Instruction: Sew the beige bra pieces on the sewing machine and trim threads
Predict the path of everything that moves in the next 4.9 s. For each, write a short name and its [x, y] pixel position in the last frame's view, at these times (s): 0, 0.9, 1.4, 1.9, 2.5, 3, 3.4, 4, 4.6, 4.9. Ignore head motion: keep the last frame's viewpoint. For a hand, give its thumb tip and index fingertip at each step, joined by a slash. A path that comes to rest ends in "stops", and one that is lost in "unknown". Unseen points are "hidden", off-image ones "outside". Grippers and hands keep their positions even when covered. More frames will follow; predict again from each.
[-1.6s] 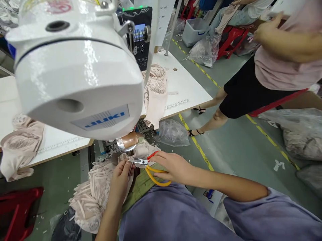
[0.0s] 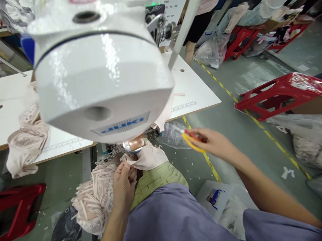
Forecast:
red and yellow scissors: [191, 138] [192, 95] stops
beige lace bra: [145, 158] [145, 153] [158, 162] [137, 165] [136, 152] [139, 151] stops
left hand: [130, 161]/[128, 174] [147, 162]/[149, 170] [153, 176]/[147, 160] [158, 193]/[131, 163] [140, 161]/[133, 143] [138, 161]/[131, 143] [139, 161]/[132, 144] [136, 160]/[130, 143] [138, 159]/[133, 144] [140, 157]/[134, 141]
right hand: [189, 139]/[186, 134] [147, 163]/[139, 164] [157, 141]/[156, 147] [145, 145]/[148, 148] [135, 122]/[134, 123] [134, 122]/[133, 124] [133, 122]/[132, 123] [131, 122]/[131, 121] [143, 121]/[141, 120] [142, 124]/[139, 123]

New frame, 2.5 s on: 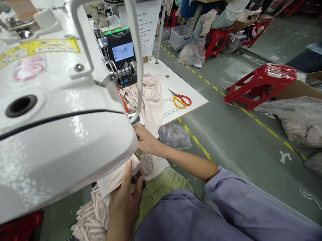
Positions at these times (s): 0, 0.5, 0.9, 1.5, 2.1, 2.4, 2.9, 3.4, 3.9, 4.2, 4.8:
beige lace bra: [132, 170] [133, 162] [135, 160] [146, 150] [147, 153] [155, 149] [195, 160] hidden hidden hidden hidden
left hand: [138, 178]/[127, 160] [135, 179]/[126, 160] [136, 178]/[127, 162] [133, 178]/[124, 161] [135, 177]/[127, 161] [136, 175]/[128, 158] [137, 177]/[125, 160] [169, 199]/[153, 175] [151, 194]/[156, 177] [146, 200]/[154, 207] [146, 198]/[144, 200]
right hand: [126, 139]/[126, 139] [125, 139]/[125, 140] [124, 139]/[124, 140] [123, 139]/[122, 138] [134, 137]/[132, 136] [134, 140]/[131, 139] [135, 147]/[134, 142] [156, 162]/[151, 161] [157, 188]/[156, 191] [161, 190]/[163, 195] [154, 201]/[151, 200]

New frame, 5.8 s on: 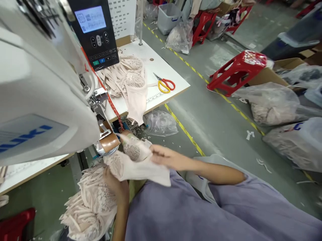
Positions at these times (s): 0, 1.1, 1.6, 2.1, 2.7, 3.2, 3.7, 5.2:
beige lace bra: [133, 164] [138, 144] [141, 141] stops
beige lace bra: [136, 87] [134, 85] [140, 59] [141, 159] [133, 158] [129, 168] [130, 171] [136, 169]
left hand: [129, 166]/[124, 158] [133, 155]/[130, 149] [128, 160]/[127, 157] [115, 179]/[127, 160] [93, 187]/[90, 189] unknown
right hand: [148, 162]/[146, 161] [140, 78]/[147, 73] [157, 6]/[141, 21] [167, 191]/[146, 182] [167, 144]/[163, 142] [176, 145]/[174, 140] [170, 147]/[169, 145] [149, 151]/[143, 148]

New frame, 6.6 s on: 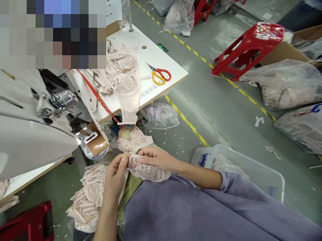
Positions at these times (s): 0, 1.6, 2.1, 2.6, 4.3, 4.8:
beige lace bra: [141, 169] hidden hidden [151, 136] [152, 140] [152, 140]
translucent plastic bag: [227, 166] [227, 166] [229, 163] [251, 176] hidden hidden
right hand: [138, 160]/[135, 162] [237, 168]/[236, 168] [239, 172]/[240, 173] [275, 179]/[271, 178] unknown

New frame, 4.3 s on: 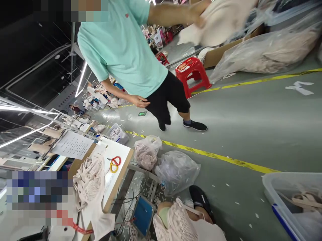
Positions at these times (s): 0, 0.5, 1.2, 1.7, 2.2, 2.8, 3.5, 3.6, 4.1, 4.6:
beige lace bra: [184, 224] [184, 224] outside outside outside outside outside outside outside outside

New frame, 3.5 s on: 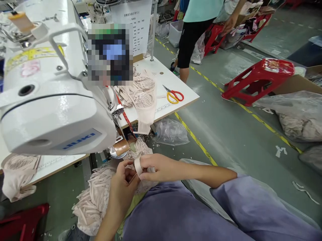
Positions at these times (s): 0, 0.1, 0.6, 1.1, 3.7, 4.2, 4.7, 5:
beige lace bra: [143, 171] [143, 171] [144, 169] [133, 169] [131, 167] [132, 166] [132, 165] [130, 162]
beige bra strap: [138, 165] [137, 165] [134, 158] [125, 139] hidden hidden hidden hidden
left hand: [139, 174]/[133, 164] [139, 174]/[133, 167] [135, 170]/[137, 168] [119, 158]/[122, 150] [118, 151]/[119, 148] unknown
right hand: [141, 179]/[140, 179] [141, 179]/[140, 179] [132, 160]/[133, 163] [122, 134]/[126, 136] unknown

